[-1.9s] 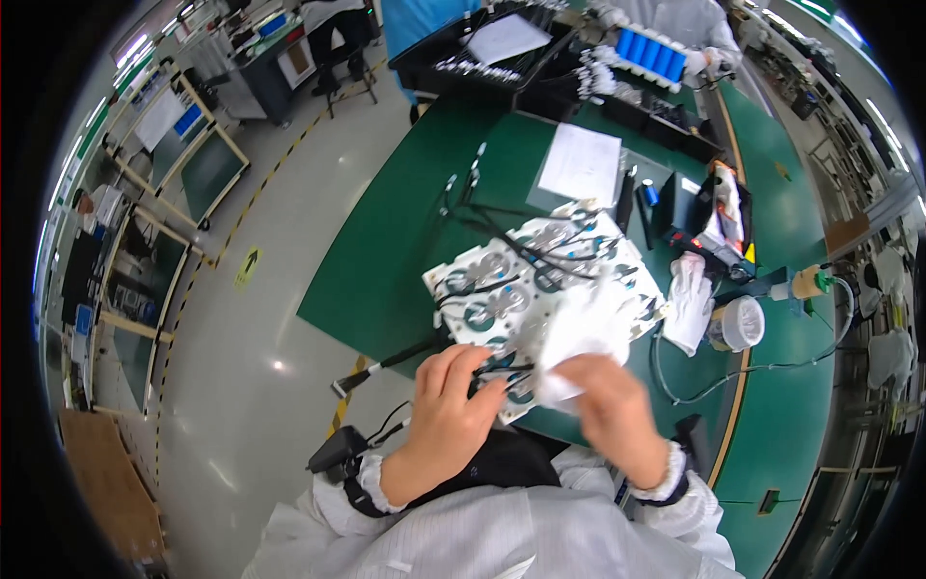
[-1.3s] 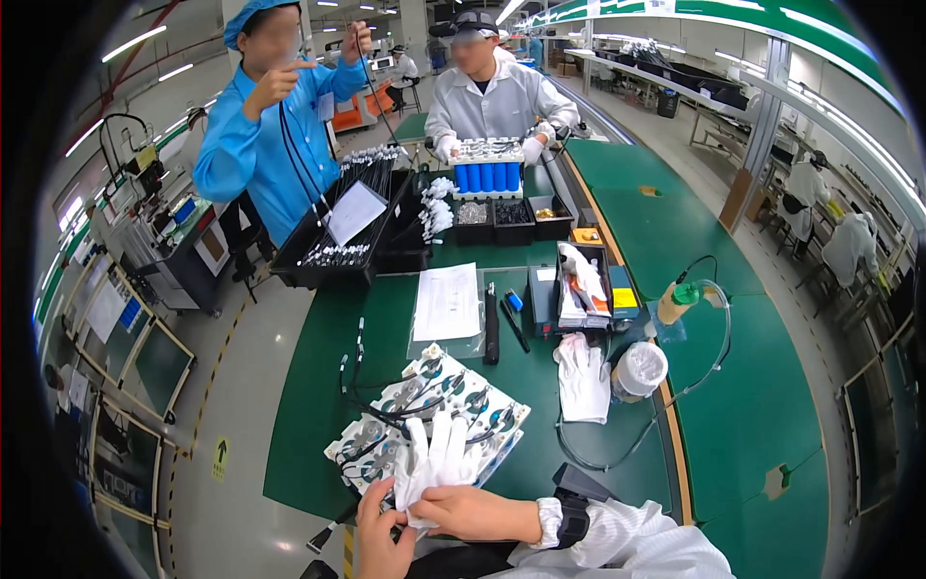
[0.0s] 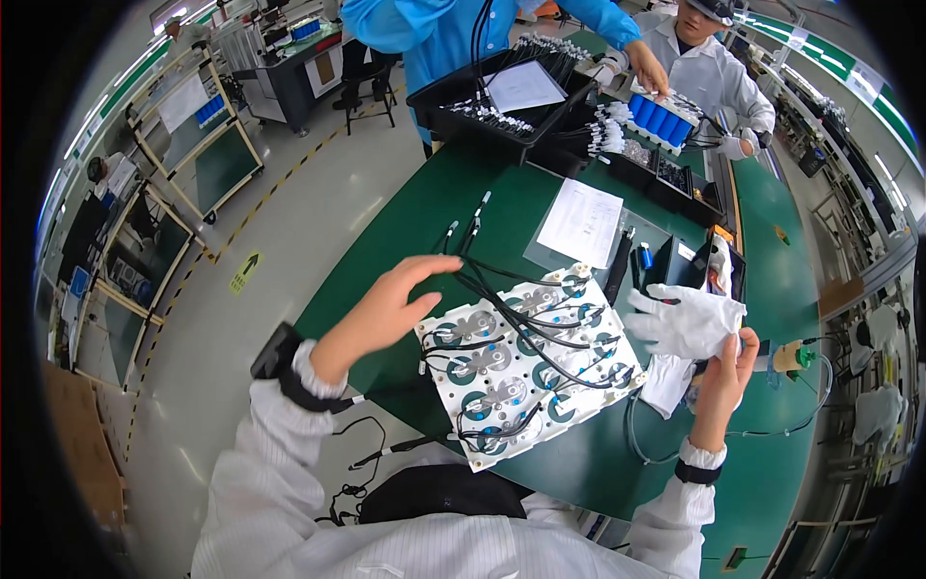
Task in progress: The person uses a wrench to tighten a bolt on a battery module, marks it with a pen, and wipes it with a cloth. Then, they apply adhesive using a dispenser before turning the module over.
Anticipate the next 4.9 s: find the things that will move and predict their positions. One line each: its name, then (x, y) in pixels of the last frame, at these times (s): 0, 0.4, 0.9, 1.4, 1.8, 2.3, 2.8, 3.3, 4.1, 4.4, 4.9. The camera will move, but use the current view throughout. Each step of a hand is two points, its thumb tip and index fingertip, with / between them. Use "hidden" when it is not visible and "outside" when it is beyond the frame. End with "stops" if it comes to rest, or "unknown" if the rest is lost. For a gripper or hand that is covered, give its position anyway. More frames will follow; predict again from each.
white cloth glove: (689, 321) (646, 371) (654, 379) stops
adhesive dispenser syringe with green cap: (789, 358) (789, 358) (789, 358) (789, 358) (793, 367) (770, 441) (754, 437) (708, 452) (493, 405) (493, 409) (488, 412)
bunch of black cables: (485, 289) (484, 300) (441, 286) (448, 297) (479, 295) stops
left hand: (435, 301)/(457, 266) (473, 296)/(472, 279) (420, 275)/(395, 264) (397, 288)/(415, 241) (402, 342)/(409, 324) (435, 357)/(434, 339) (438, 367)/(444, 350) (457, 374)/(451, 367) (453, 381)/(458, 366) stops
right hand: (737, 337)/(736, 330) (673, 403)/(678, 393) (662, 406)/(657, 402) (763, 388)/(784, 384) (785, 359)/(787, 352) (754, 433)/(774, 421) (742, 425)/(757, 417) (678, 455)/(725, 429) (488, 412)/(488, 394) (486, 415)/(489, 399) (481, 418)/(482, 403)

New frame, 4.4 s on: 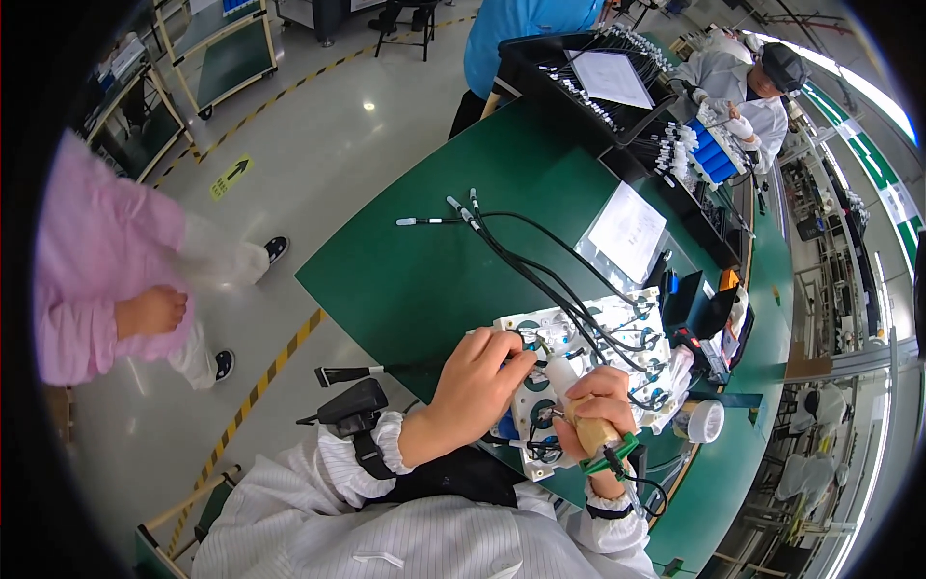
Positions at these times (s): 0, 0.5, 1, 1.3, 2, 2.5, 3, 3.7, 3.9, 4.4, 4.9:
adhesive dispenser syringe with green cap: (590, 424) (582, 426) (577, 431) (595, 472) (583, 465) (594, 476) (601, 498) (593, 501) (664, 497) (643, 484) (642, 488)
left hand: (518, 376)/(526, 363) (517, 372)/(527, 359) (518, 371)/(528, 356) (509, 364)/(529, 348) (495, 413)/(526, 404) (533, 457)/(543, 445) (529, 456)/(541, 445) (530, 453)/(540, 444) (535, 446)/(537, 440) (531, 434)/(528, 429) (526, 434)/(524, 431)
right hand: (551, 419)/(574, 409) (544, 420)/(568, 413) (541, 421)/(558, 414) (556, 459)/(589, 462) (541, 453)/(571, 453) (556, 458)/(585, 459) (556, 487)/(592, 484) (547, 488)/(577, 487) (641, 513)/(669, 483) (618, 488)/(638, 464) (609, 493)/(633, 471)

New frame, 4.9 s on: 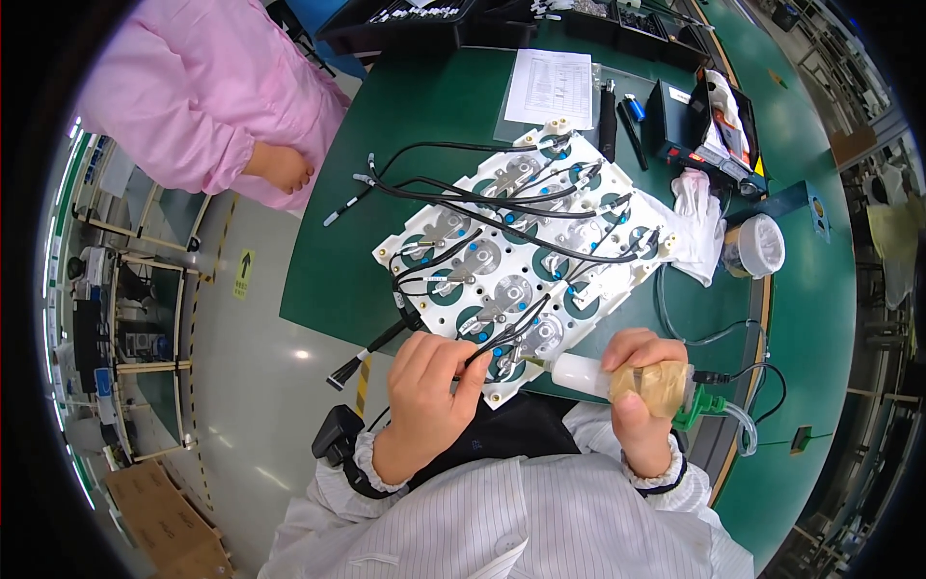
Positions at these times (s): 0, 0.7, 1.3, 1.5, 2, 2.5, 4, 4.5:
adhesive dispenser syringe with green cap: (637, 385) (730, 271) (499, 157) (494, 158) (495, 159) (558, 146) (575, 225) (574, 234)
left hand: (484, 357)/(472, 355) (501, 368)/(490, 362) (501, 392)/(506, 368) (501, 395)/(507, 368) (498, 394)/(507, 369) (501, 391)/(507, 375) (495, 391)/(500, 372) (489, 391)/(498, 370)
right hand: (607, 401)/(636, 358) (767, 275)/(733, 209) (472, 147)/(490, 143) (469, 146)/(490, 143) (467, 145)/(489, 145) (548, 112)/(550, 112) (553, 222)/(561, 209) (542, 235)/(556, 220)

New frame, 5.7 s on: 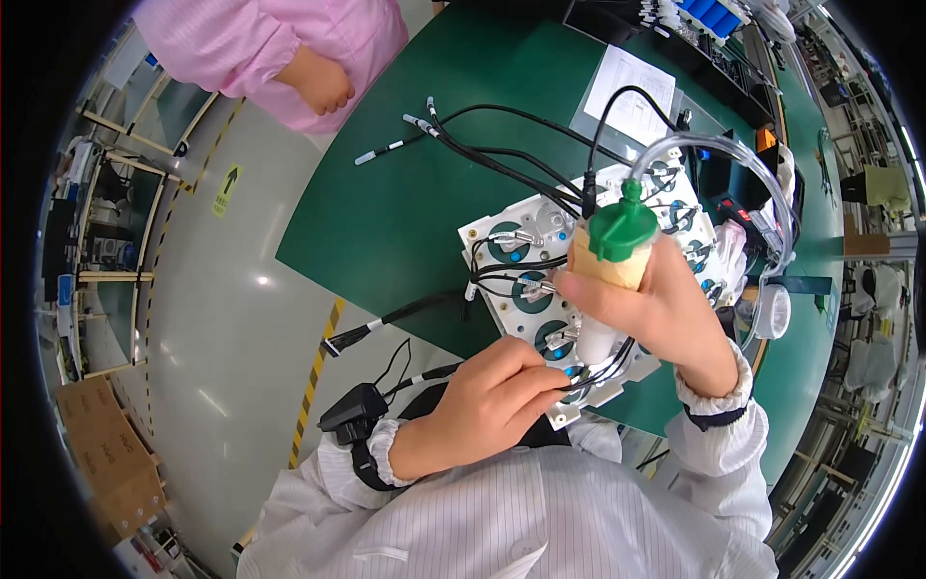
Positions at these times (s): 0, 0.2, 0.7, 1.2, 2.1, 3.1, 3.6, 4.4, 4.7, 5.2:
battery module with blue cells and white frame: (586, 282) (586, 282) (586, 282) (586, 282) (586, 282) (586, 282) (604, 276) (553, 336) (596, 265) (564, 169)
adhesive dispenser syringe with green cap: (611, 263) (605, 259) (606, 273) (891, 380) (833, 289) (837, 297) (840, 304) stops
bunch of black cables: (515, 169) (515, 169) (515, 169) (559, 151) (521, 257) (516, 256) (510, 269) (493, 342) (536, 231) hidden
left hand: (556, 400)/(563, 381) (557, 394)/(563, 375) (543, 393)/(548, 371) (537, 158)/(556, 100) (438, 321)/(500, 267) (481, 462)/(491, 433) (449, 326)/(439, 276) (454, 391)/(437, 341) (455, 319)/(431, 260) (442, 150)/(426, 172)
right hand: (568, 287)/(581, 287) (564, 280)/(578, 282) (574, 312)/(566, 281) (906, 378)/(907, 355) (829, 309)/(834, 302) (567, 486)/(549, 476) (680, 339)/(689, 277) (587, 433)/(641, 371) (649, 330)/(674, 289) (630, 167)/(646, 188)

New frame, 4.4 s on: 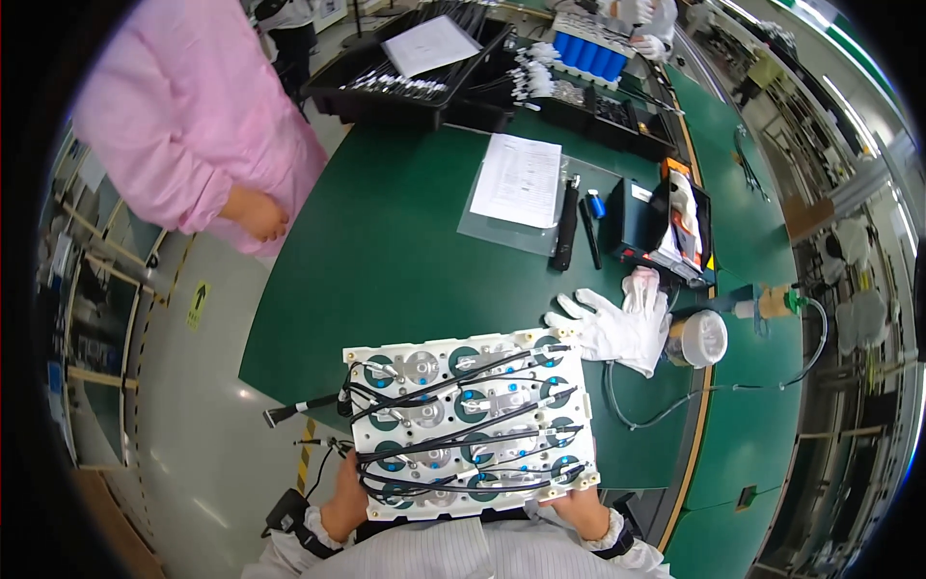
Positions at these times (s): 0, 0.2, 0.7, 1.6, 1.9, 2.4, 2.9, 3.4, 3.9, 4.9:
white cloth glove: (613, 331) (613, 331) (613, 331) (613, 331) (613, 331) (613, 331) (613, 331) (603, 334) (615, 318) (548, 223)
battery module with blue cells and white frame: (469, 423) (474, 361) (451, 280) (450, 273) (458, 348) (465, 386) (453, 319) (451, 313) (467, 316) (473, 313)
bunch of black cables: (427, 434) (433, 339) hidden hidden hidden hidden hidden hidden hidden hidden
left hand: (401, 478)/(382, 438) (377, 419)/(357, 374) (352, 284)/(347, 300) (375, 337)/(355, 337) (370, 415)/(348, 404) (359, 424)/(343, 421) (346, 318)/(332, 334) (348, 316)/(334, 348) (364, 321)/(351, 335) (485, 271)/(477, 265)
right hand: (522, 501)/(567, 438) (538, 406)/(564, 362) (509, 263)/(535, 274) (523, 314)/(534, 319) (533, 410)/(542, 404) (562, 391)/(551, 388) (553, 294)/(539, 302) (632, 348)/(632, 342) (649, 318)/(649, 321) (554, 239)/(555, 203)

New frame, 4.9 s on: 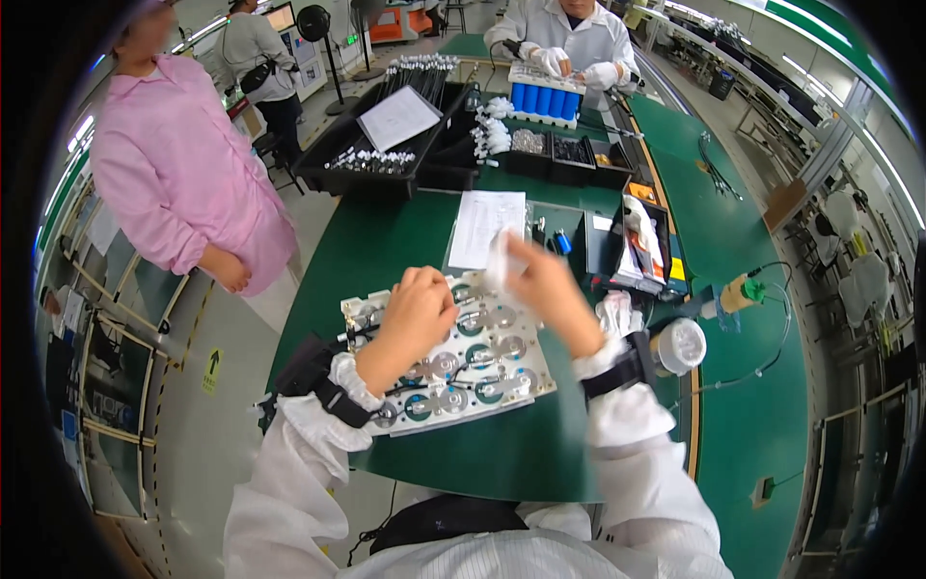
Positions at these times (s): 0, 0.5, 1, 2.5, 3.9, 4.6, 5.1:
white cloth glove: (499, 263) hidden hidden (485, 281) (476, 276) (515, 266) (505, 322)
left hand: (452, 314)/(444, 310) (93, 302)/(105, 301) (382, 548)/(360, 524) (433, 310)/(430, 305) (434, 322)/(438, 315) (451, 329)/(451, 310) (463, 321)/(464, 313)

